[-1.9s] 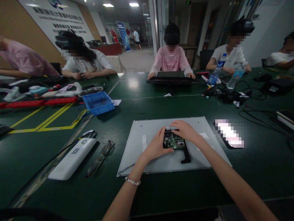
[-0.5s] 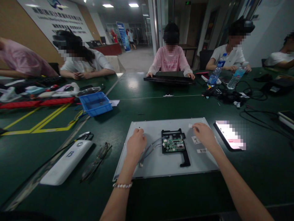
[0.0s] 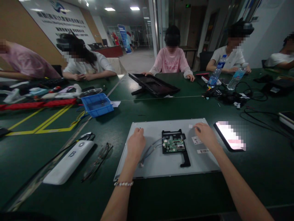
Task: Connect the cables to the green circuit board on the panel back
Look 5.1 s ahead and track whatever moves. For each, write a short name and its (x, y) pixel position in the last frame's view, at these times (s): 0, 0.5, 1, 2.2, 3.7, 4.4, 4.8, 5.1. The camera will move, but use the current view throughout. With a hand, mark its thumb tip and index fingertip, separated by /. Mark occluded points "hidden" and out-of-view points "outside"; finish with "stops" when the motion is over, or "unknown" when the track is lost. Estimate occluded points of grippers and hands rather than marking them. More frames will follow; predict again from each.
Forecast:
small white tape piece: (191, 126) (191, 126) hidden hidden (168, 131) stops
left hand: (141, 136)/(143, 135) (142, 134)/(144, 130) (170, 150)/(166, 129) (171, 155)/(165, 131) (172, 155)/(165, 130) (181, 158)/(184, 141) (183, 158)/(185, 144) (183, 158)/(185, 144)
right hand: (197, 129)/(194, 128) (198, 129)/(194, 127) (192, 131)/(189, 127) (180, 127)/(177, 127) (172, 133)/(168, 131) (201, 140)/(197, 134) (201, 139)/(197, 137) (200, 138)/(198, 136)

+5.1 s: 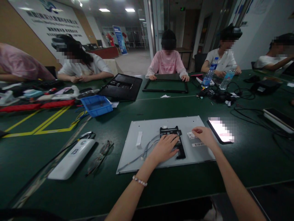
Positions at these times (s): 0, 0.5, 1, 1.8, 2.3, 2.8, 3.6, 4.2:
right hand: (194, 132)/(193, 132) (186, 138)/(184, 137) (185, 140)/(183, 140) (186, 140)/(183, 140) (185, 141)/(182, 139) (186, 141)/(184, 142) (188, 139)/(186, 139) (187, 138)/(184, 137)

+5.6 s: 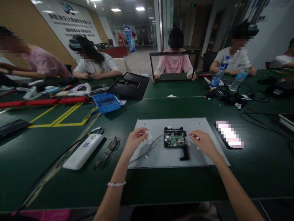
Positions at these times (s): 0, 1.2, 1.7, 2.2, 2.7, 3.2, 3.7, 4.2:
long white tape strip: (148, 136) (155, 146) stops
left hand: (148, 134)/(148, 131) (151, 139)/(154, 139) (151, 140)/(154, 134) (155, 146)/(155, 141) (154, 148)/(154, 139) (156, 151)/(154, 139) (156, 154)/(155, 139) (152, 139)/(153, 136)
right hand: (193, 137)/(189, 136) (157, 168)/(151, 161) (155, 168)/(151, 160) (156, 166)/(151, 158) (155, 182)/(151, 163) (162, 174)/(157, 160) (194, 138)/(190, 137) (190, 144)/(186, 140)

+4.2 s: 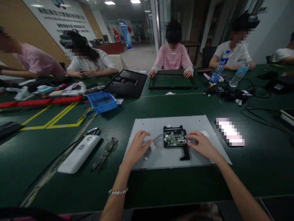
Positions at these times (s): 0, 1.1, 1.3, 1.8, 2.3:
right hand: (190, 143)/(186, 139) (202, 135)/(199, 132) stops

